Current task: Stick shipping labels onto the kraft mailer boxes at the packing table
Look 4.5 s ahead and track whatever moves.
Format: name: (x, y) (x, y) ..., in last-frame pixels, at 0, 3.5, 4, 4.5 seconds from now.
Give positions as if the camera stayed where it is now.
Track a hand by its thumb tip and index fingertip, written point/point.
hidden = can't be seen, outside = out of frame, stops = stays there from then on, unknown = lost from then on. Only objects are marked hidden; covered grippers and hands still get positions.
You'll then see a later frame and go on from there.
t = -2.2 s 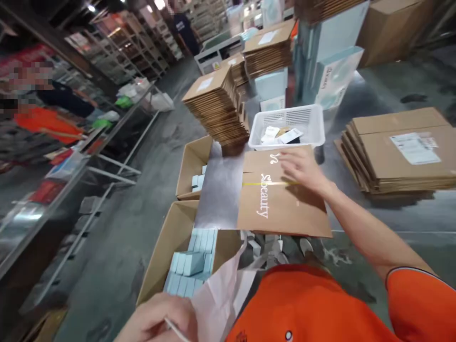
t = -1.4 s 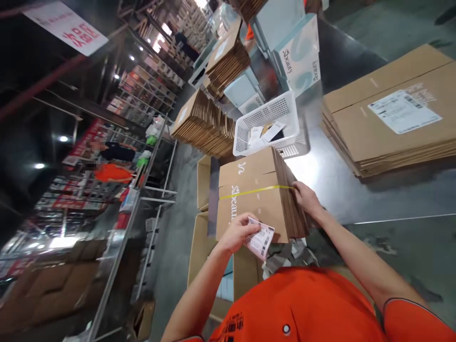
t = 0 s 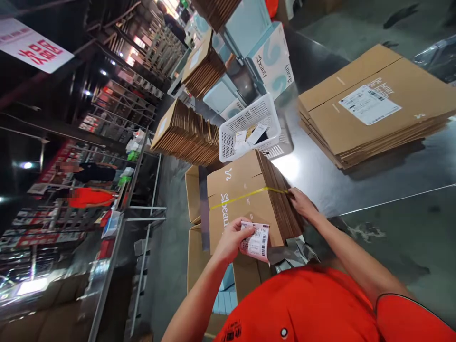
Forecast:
strip of shipping labels: (256, 241) (242, 318) (252, 308) (231, 292)
yellow plastic strap: (258, 191) outside stops
left hand: (258, 227)/(251, 228) (243, 305)/(244, 297) (245, 293)/(249, 281) (226, 283)/(236, 279)

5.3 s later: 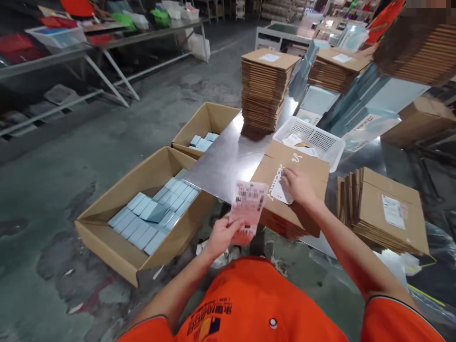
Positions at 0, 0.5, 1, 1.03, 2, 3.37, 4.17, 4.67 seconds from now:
strip of shipping labels: (247, 211) (274, 220) (311, 247) (309, 247) (270, 230) (268, 232) (300, 214) (292, 214)
flat kraft mailer box: (292, 185) (296, 189) (418, 215) (412, 216) (395, 211) stops
white shipping label: (282, 188) (292, 193) (402, 213) (398, 216) (393, 210) stops
white shipping label: hidden hidden hidden hidden (284, 185) (290, 192) (294, 185) (294, 185)
left hand: (247, 221)/(247, 221) (266, 232)/(273, 229) (329, 264)/(316, 264) (329, 263)/(316, 264) (261, 237)/(255, 239) unknown
right hand: (285, 175)/(285, 166) (332, 216)/(331, 211) (451, 233)/(452, 234) (441, 228)/(447, 230) (288, 178)/(293, 168) (318, 210)/(315, 214) (317, 194)/(305, 193) (304, 197)/(299, 200)

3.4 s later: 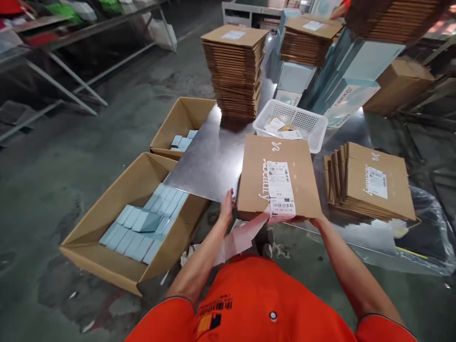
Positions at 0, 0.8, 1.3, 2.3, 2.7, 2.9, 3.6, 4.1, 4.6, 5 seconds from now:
strip of shipping labels: (260, 223) (287, 201) (281, 202) (283, 207) (279, 205) (275, 205) (277, 199) (308, 203) (307, 208) (279, 248)
white shipping label: (278, 179) (276, 173) (276, 173) (278, 168) (279, 173) stops
right hand: (306, 193)/(304, 197) (298, 179)/(288, 179) (287, 184)/(284, 187) (279, 160)/(283, 163) (294, 152)/(291, 158) (300, 173)/(299, 180) (290, 179)/(296, 188) (324, 197)/(327, 207) (333, 207)/(334, 220) (323, 211)/(306, 221)

